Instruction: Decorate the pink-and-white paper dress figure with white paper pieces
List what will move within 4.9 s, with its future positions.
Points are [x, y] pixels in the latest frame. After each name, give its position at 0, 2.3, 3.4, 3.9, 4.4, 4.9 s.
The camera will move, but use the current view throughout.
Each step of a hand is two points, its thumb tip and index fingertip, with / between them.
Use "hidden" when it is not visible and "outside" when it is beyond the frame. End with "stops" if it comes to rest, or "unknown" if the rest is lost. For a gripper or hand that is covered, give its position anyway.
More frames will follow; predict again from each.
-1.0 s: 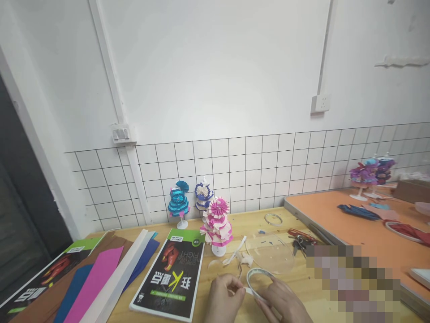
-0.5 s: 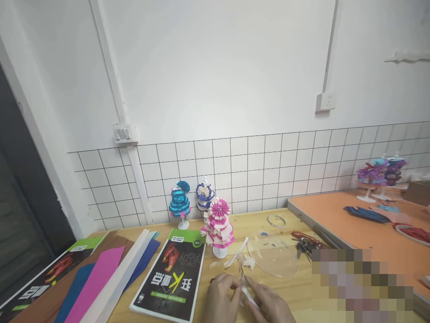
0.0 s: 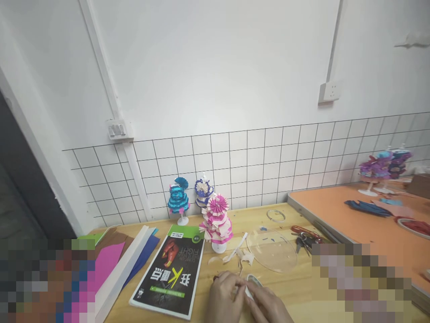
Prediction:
thin roll of white tape: [255, 288] [256, 303] [255, 308] stops
left hand: [238, 287]/[247, 291] [217, 236]/[207, 231] [212, 231]/[199, 225] [212, 233]/[199, 224] [214, 232]/[202, 226] [215, 233]/[202, 227]
right hand: [246, 299]/[238, 285] [242, 310]/[236, 301] [213, 193]/[218, 201] [214, 194]/[217, 200] [214, 194]/[215, 201] [214, 194]/[213, 196]

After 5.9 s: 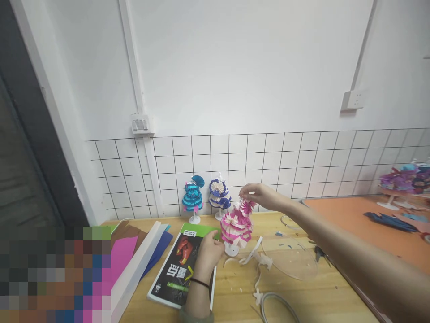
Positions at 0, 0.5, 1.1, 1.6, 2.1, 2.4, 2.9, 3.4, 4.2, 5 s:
left hand: [226, 243]/[221, 229] [232, 231]/[238, 222] [226, 225]/[228, 231] [228, 232]/[233, 221] [229, 231]/[233, 226] [229, 228]/[230, 217] [227, 223]/[223, 219] [230, 225]/[235, 229] [228, 228]/[228, 231] [231, 225]/[228, 234]

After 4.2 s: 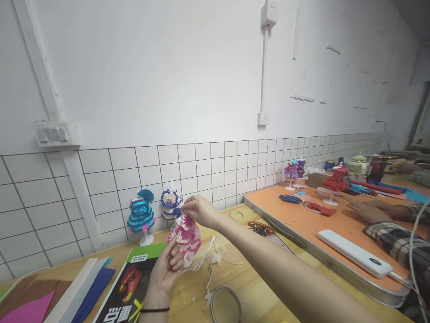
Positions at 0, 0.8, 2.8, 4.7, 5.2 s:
pink-and-white paper dress figure: [185, 237] [184, 239] [182, 238] [177, 249] [178, 249]
right hand: [184, 211]/[180, 211] [185, 211]/[179, 214] [184, 214]/[178, 216] [181, 225]/[175, 229] [181, 223]/[174, 228]

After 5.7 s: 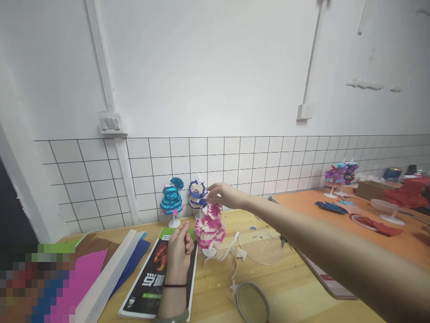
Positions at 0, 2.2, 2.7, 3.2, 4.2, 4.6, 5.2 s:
pink-and-white paper dress figure: [210, 230] [208, 229] [212, 225] [212, 222] [213, 219] stops
left hand: [192, 224]/[188, 226] [207, 232]/[205, 237] [206, 229]/[202, 235] [217, 235]/[216, 240] [203, 251]/[203, 248] [200, 245]/[200, 259] [201, 245]/[200, 256]
right hand: [209, 201]/[206, 204] [212, 205]/[206, 201] [209, 200]/[207, 203] [207, 197]/[210, 199] [210, 190]/[212, 192] stops

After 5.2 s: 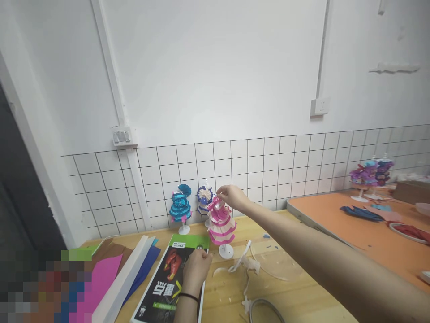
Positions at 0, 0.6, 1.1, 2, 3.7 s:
thin roll of white tape: [267, 315] [267, 315] [267, 315] [267, 315] [271, 304]
left hand: [210, 254]/[210, 266] [211, 253]/[210, 263] [216, 254]/[216, 260] [215, 253]/[216, 261] [221, 305]/[229, 312]
right hand: [217, 195]/[218, 196] [222, 190]/[221, 188] [239, 217]/[241, 224] [229, 217]/[230, 225] outside

